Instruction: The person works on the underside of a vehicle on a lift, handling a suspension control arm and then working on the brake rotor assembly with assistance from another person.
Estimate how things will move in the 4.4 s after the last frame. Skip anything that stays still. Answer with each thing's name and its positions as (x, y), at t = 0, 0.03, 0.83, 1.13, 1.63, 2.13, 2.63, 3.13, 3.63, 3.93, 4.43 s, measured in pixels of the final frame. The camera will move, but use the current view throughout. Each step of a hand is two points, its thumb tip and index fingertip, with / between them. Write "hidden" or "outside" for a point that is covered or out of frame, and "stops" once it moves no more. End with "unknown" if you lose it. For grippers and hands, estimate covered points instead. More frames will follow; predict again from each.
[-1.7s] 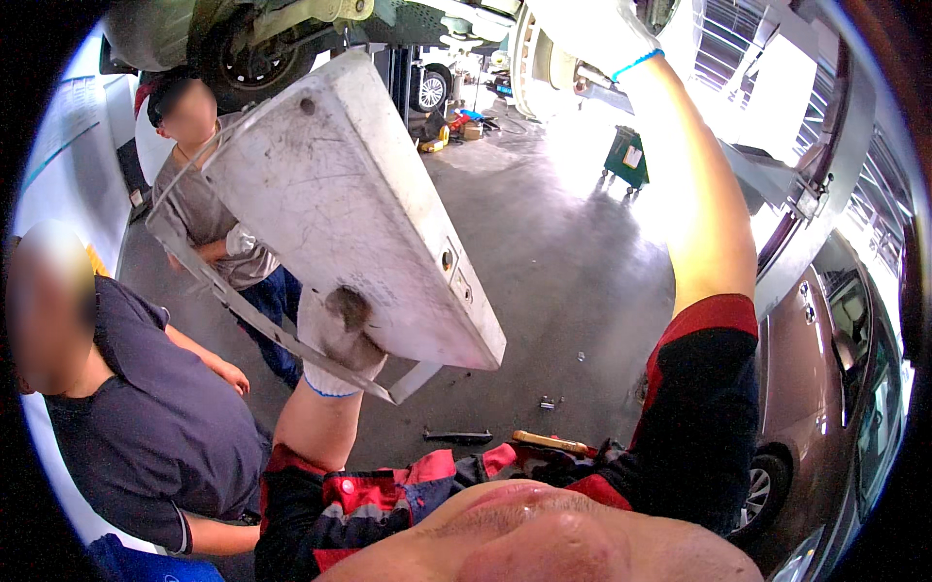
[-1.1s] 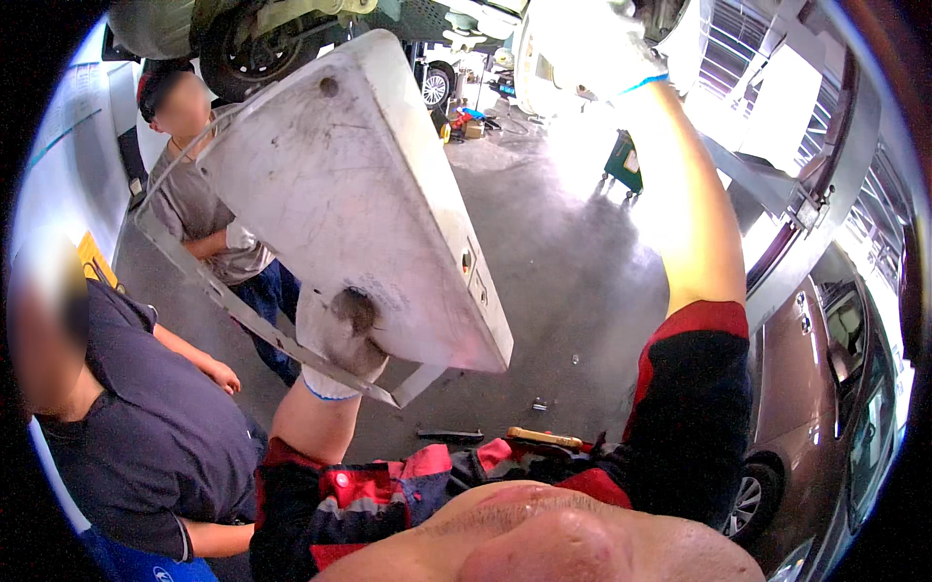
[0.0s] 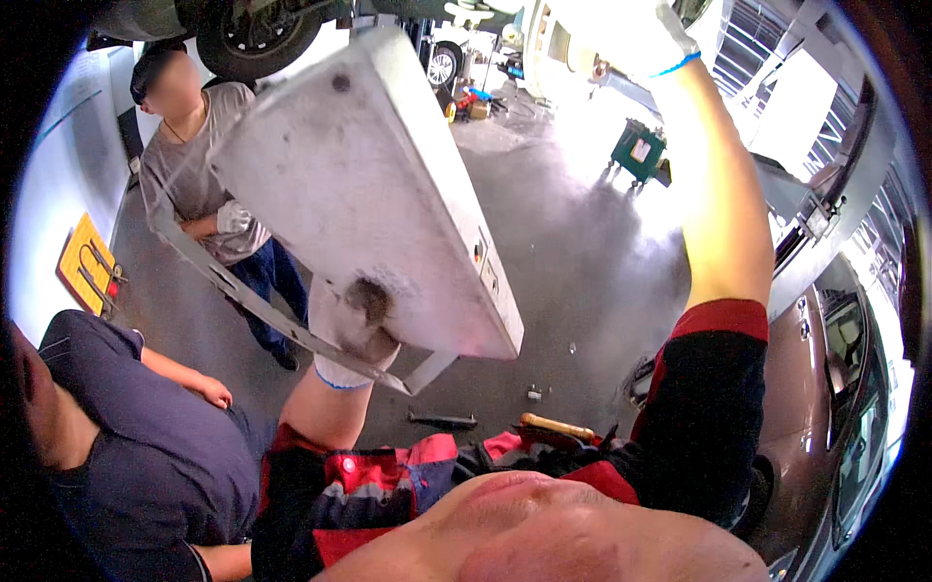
white rectangular LED work light with metal bracket: (367, 201) (370, 217) (383, 216) (374, 223) (385, 233) (392, 239) (404, 246) (397, 248) (396, 251) (403, 253) (405, 258)
left hand: (313, 280)/(358, 232) (314, 282)/(359, 234) (336, 286)/(369, 230) (346, 295)/(371, 230) (346, 307)/(378, 236) (354, 293)/(389, 235) (376, 317)/(404, 238) (365, 299)/(386, 251) (346, 307)/(379, 246) (385, 333)/(404, 260) (385, 318)/(398, 256)

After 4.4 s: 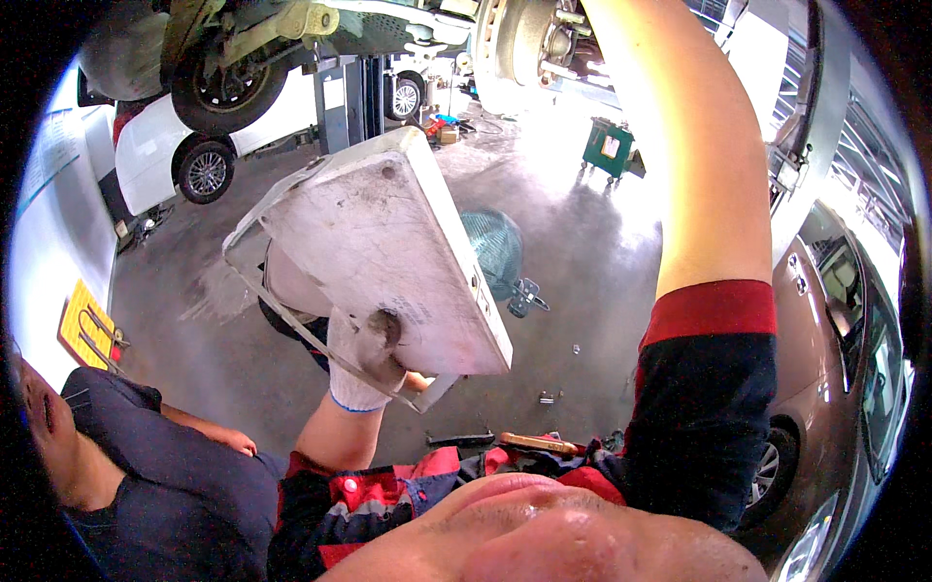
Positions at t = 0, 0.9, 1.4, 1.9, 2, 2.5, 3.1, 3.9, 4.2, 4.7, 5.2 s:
white rectangular LED work light with metal bracket: (386, 258) (391, 259) (394, 266) (404, 269) (405, 270) (410, 268) (411, 239) (423, 227) (415, 227) (407, 227) (400, 238)
left hand: (375, 311)/(381, 257) (373, 301)/(376, 259) (364, 313)/(381, 267) (387, 320)/(394, 272) (390, 317)/(392, 274) (399, 314)/(405, 271) (419, 287)/(413, 243) (415, 280)/(405, 230) (411, 275)/(397, 229) (407, 271)/(402, 233) (389, 279)/(392, 244)

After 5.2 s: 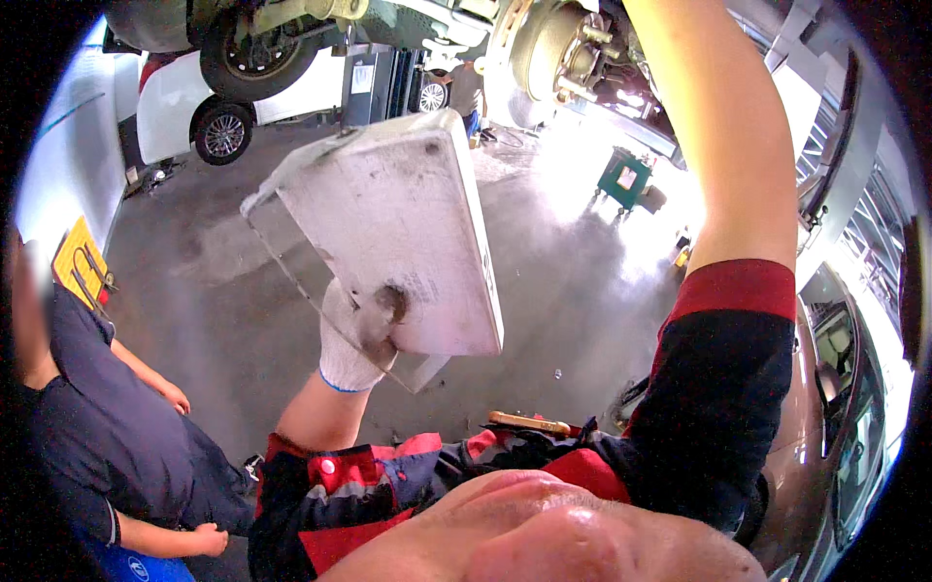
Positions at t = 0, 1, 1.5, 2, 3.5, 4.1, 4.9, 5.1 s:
white rectangular LED work light with metal bracket: (399, 236) (372, 269) (384, 279) (383, 289) (528, 317) (334, 395) (307, 339) (298, 316)
left hand: (380, 277)/(389, 240) (347, 311)/(368, 262) (376, 329)/(382, 287) (369, 340)/(381, 296) (499, 350)/(485, 323) (341, 373)/(354, 379) (279, 371)/(252, 323) (288, 364)/(260, 312)
right hand: outside (462, 29)/(468, 34) (461, 62)/(470, 65) (443, 49)/(456, 46) (574, 346)/(571, 340) (656, 209)/(655, 196) (640, 180)/(636, 173) (643, 177)/(641, 170)

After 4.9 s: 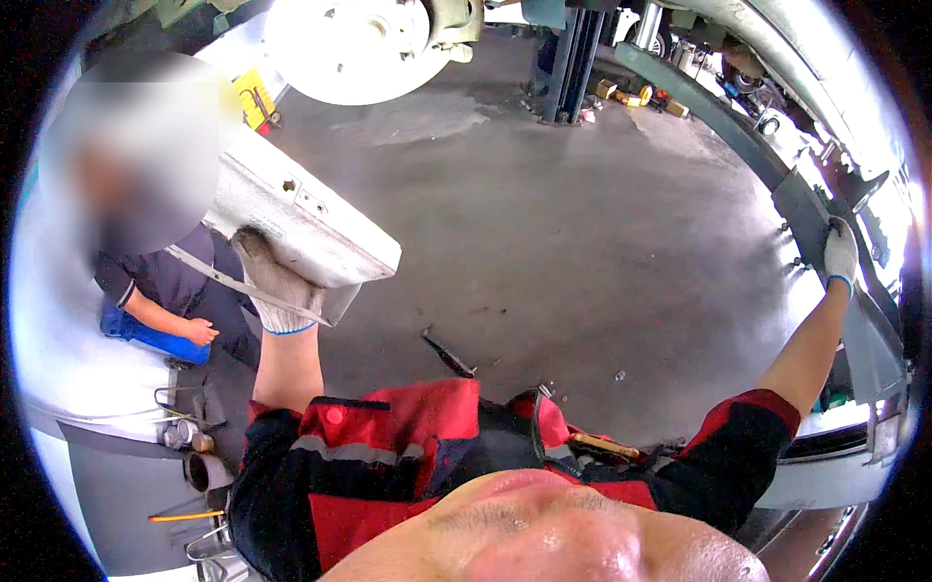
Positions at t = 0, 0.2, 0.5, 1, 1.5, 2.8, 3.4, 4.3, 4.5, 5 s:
white rectangular LED work light with metal bracket: (299, 215) (292, 191) (304, 196) (312, 204) (337, 195) (420, 274) (303, 413) (380, 460) (375, 459) (366, 460)
left hand: (235, 233)/(264, 187) (241, 230)/(269, 180) (257, 222)/(297, 185) (272, 234)/(314, 189) (311, 233)/(324, 192) (397, 389)/(344, 301) (317, 473)/(319, 442) (352, 499)/(361, 472) (350, 506)/(357, 470) (353, 512)/(362, 471)
right hand: (837, 228)/(836, 217) (841, 227)/(842, 216) (853, 221)/(853, 210) (868, 238)/(874, 228) (857, 285)/(862, 288) (418, 346)/(435, 313) (342, 466)/(348, 428) (409, 496)/(430, 467) (411, 497)/(433, 474) (405, 502)/(424, 475)

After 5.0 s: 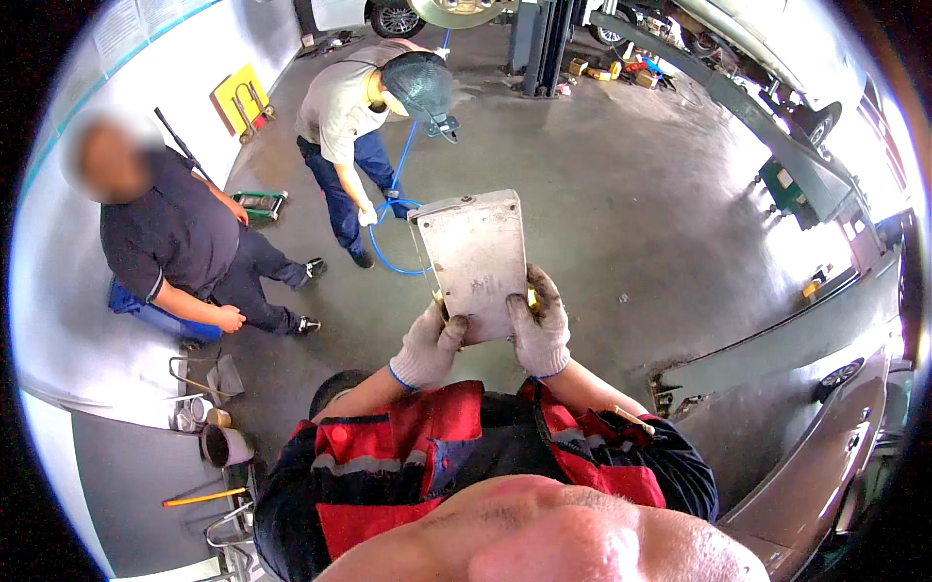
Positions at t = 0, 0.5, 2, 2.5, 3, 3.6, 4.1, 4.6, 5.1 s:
white rectangular LED work light with metal bracket: (473, 263) (493, 262) (461, 222) (630, 173) (875, 214) (868, 206) hidden hidden hidden
left hand: (463, 320)/(460, 295) (476, 311)/(479, 298) (432, 246)/(442, 244) (499, 287)/(495, 285) (452, 271)/(452, 272) (483, 322)/(476, 322) (484, 350)/(471, 351) (477, 356)/(461, 357) (702, 345)/(701, 339)
right hand: (509, 302)/(523, 269) (522, 297)/(539, 268) (472, 290)/(483, 270) (636, 234)/(639, 220) (872, 243)/(879, 236) (878, 229)/(881, 226) (860, 212)/(870, 205) (639, 380)/(641, 378) (631, 337)/(630, 339)

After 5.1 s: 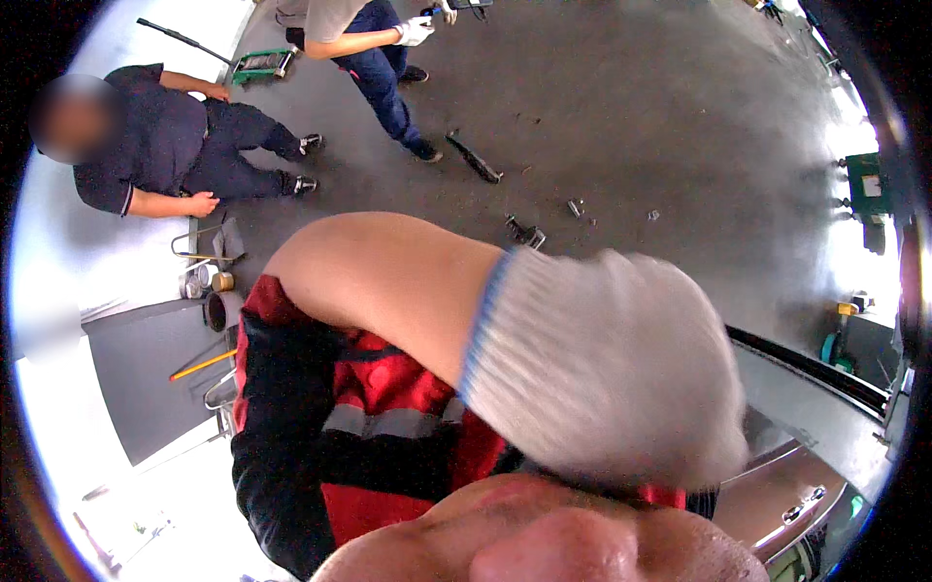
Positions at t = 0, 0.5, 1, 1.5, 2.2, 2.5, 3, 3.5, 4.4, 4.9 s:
left hand: (640, 431)/(655, 412) (529, 530)/(574, 474) (506, 443)/(541, 420) (267, 401)/(288, 375) (258, 398)/(264, 376) (259, 394)/(262, 371) (286, 419)/(286, 390) (282, 547)/(280, 499) (349, 309)/(340, 303) (362, 298)/(357, 293)
right hand: (645, 274)/(646, 274) (601, 342)/(607, 344) (575, 318)/(581, 319) (543, 362)/(545, 361) (527, 380)/(533, 383) (536, 370)/(544, 368) (533, 349)/(539, 348) (534, 342)/(538, 343) (552, 355)/(559, 358) (542, 360)/(550, 361)

